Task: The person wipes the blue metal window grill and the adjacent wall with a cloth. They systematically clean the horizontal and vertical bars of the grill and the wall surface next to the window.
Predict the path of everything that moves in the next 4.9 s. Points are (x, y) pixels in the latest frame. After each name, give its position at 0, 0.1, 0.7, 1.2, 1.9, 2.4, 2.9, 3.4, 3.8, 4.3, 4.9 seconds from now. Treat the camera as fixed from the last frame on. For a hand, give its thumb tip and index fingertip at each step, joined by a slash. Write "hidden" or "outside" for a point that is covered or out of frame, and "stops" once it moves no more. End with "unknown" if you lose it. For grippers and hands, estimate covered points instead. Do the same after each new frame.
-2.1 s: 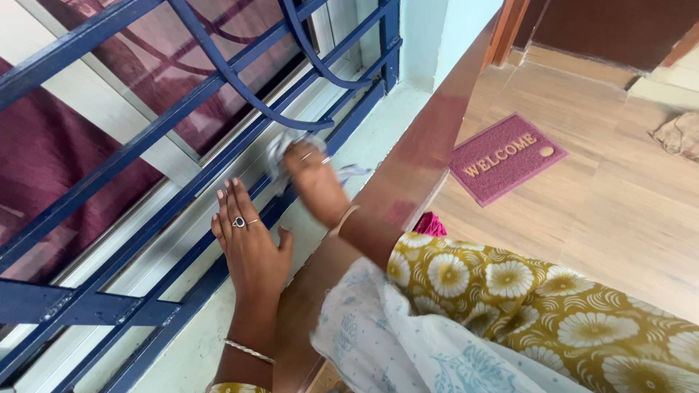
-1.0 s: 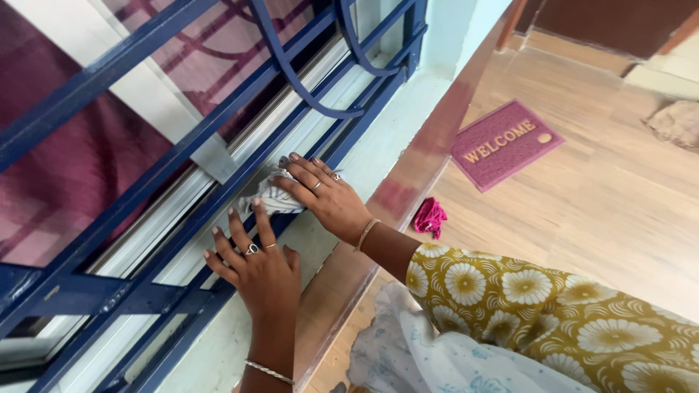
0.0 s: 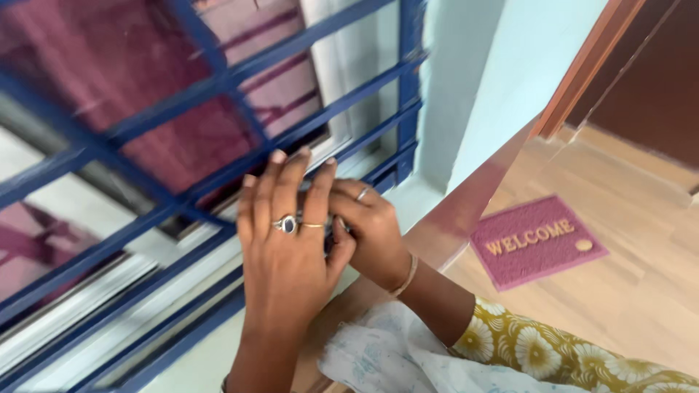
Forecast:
blue and white patterned cloth: (330, 235) (333, 172) (363, 80) outside outside outside outside (377, 31) (370, 58) (369, 55) (378, 111)
left hand: (343, 221)/(327, 161) (352, 187)/(322, 126) (310, 102)/(291, 41) (328, 103)/(303, 21) (346, 57)/outside (344, 39)/outside (341, 46)/outside (356, 101)/(335, 74) (354, 105)/(347, 44) (351, 110)/(342, 49) (351, 110)/(346, 52)
right hand: (328, 215)/(314, 194) (348, 186)/(335, 149) (369, 89)/(364, 56) (387, 42)/outside (377, 37)/outside outside (373, 27)/outside (386, 85)/(396, 33) (384, 105)/(388, 69) (393, 96)/(385, 67) (378, 142)/(369, 116)

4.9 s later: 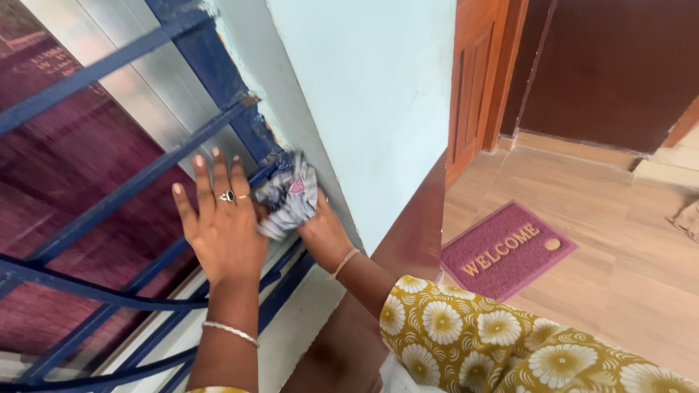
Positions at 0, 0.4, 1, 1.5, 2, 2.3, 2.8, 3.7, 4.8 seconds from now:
blue and white patterned cloth: (288, 194) (290, 197) (314, 241) (175, 63) outside hidden outside outside outside
left hand: (256, 206)/(234, 160) (252, 204)/(235, 162) (258, 207)/(236, 169) outside unknown
right hand: (298, 222)/(280, 201) (292, 221)/(274, 204) (307, 251)/(296, 240) (173, 125)/(167, 88) outside unknown

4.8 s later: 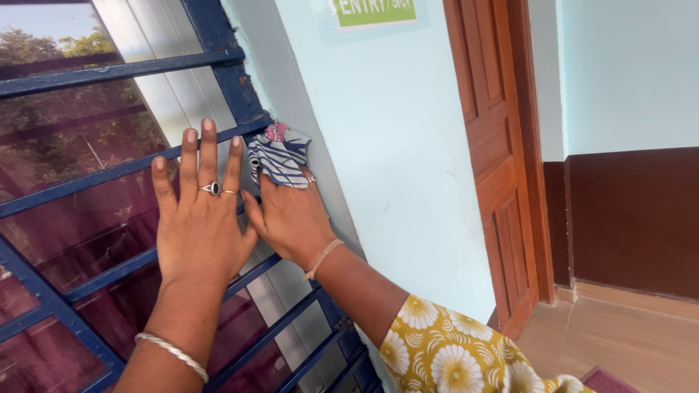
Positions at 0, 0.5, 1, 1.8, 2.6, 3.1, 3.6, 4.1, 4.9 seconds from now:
blue and white patterned cloth: (280, 155) (302, 204) (315, 228) (315, 251) (319, 275) (267, 319) (259, 249) (131, 140) (77, 149)
left hand: (251, 204)/(235, 141) (286, 256)/(257, 211) (277, 262)/(253, 232) (278, 262)/(254, 230) (274, 272)/(254, 228) (258, 307)/(243, 293) (181, 252)/(152, 233) (131, 201)/(60, 145) (121, 201)/(51, 148)
right hand: (244, 193)/(258, 168) (284, 241)/(285, 218) (307, 261)/(310, 245) (315, 274)/(305, 254) (321, 304)/(318, 283) (317, 294)/(315, 302) (263, 243)/(270, 210) (155, 160)/(136, 126) (98, 153)/(96, 127)

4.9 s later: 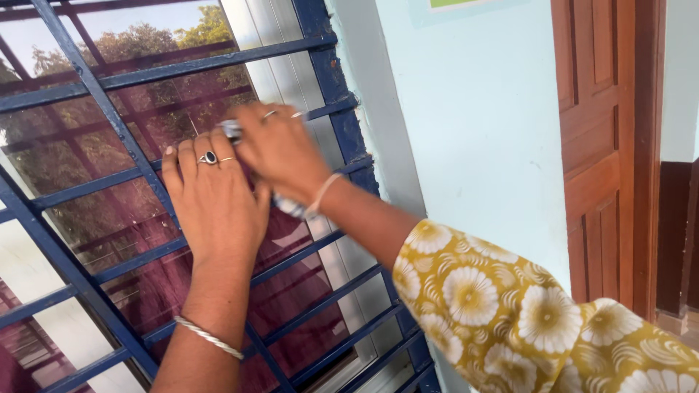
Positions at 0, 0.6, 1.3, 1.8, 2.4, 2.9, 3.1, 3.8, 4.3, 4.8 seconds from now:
blue and white patterned cloth: (233, 131) (299, 116) (254, 135) (177, 175) (217, 213) (150, 122) (134, 129) (205, 237) (191, 257) (178, 246)
left hand: (257, 174)/(219, 129) (223, 187)/(199, 146) (187, 212)/(103, 180) (204, 229)/(114, 174) (223, 265)/(155, 218) (225, 266)/(135, 214) (235, 267)/(134, 214) (230, 283)/(125, 207) (206, 271)/(141, 211) (229, 278)/(140, 214)
right hand: (245, 135)/(246, 115) (301, 117)/(306, 110) (252, 138)/(256, 127) (202, 184)/(172, 146) (238, 247)/(226, 215) (160, 125)/(170, 105) (130, 144)/(151, 130) (230, 239)/(201, 208) (177, 280)/(198, 238) (191, 232)/(192, 215)

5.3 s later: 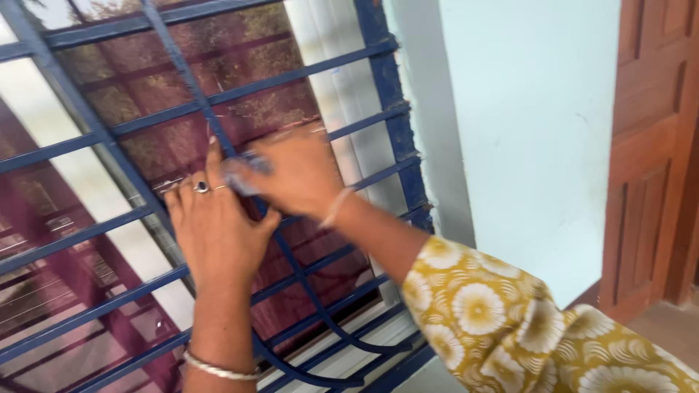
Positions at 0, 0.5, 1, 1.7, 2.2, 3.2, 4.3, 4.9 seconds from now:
blue and white patterned cloth: (247, 172) (256, 170) (360, 121) (381, 48) (395, 96) (312, 189) (217, 241) (180, 240)
left hand: (278, 214)/(208, 145) (278, 202)/(212, 140) (353, 168)/(331, 127) (352, 169)/(325, 132) (346, 166)/(318, 129) (290, 255)/(247, 201) (228, 296)/(161, 267) (231, 301)/(164, 278)
right hand: (234, 173)/(262, 169) (265, 187)/(263, 159) (385, 131)/(370, 108) (403, 77)/(389, 56) (413, 138)/(396, 110) (355, 203)/(325, 183) (244, 265)/(225, 238) (189, 278)/(174, 229)

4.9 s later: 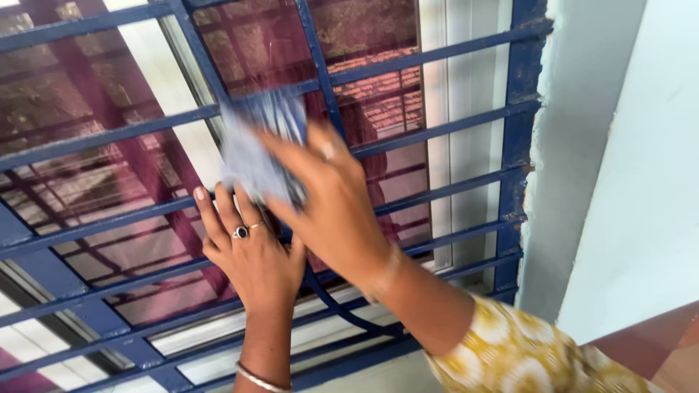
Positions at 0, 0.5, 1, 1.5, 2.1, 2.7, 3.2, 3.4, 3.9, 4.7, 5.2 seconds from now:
blue and white patterned cloth: (262, 142) (201, 64) (208, 139) (278, 242) (286, 203) (278, 213) (298, 172) (311, 214) (318, 161) (318, 227) (313, 255)
left hand: (300, 220)/(236, 180) (296, 223)/(234, 184) (285, 217)/(227, 186) (307, 271)/(253, 230) (308, 266)/(251, 221) (305, 263)/(249, 223) (326, 250)/(295, 208) (312, 251)/(296, 228) (305, 255)/(292, 205) (300, 249)/(276, 203) (302, 268)/(272, 225)
right hand: (267, 189)/(257, 127) (186, 102)/(223, 119) (224, 186)/(214, 140) (312, 254)/(300, 226) (296, 224)/(299, 201) (290, 237)/(292, 211) (331, 204)/(306, 174) (336, 238)/(326, 226) (338, 194)/(328, 171) (334, 260)/(317, 236) (334, 282)/(316, 252)

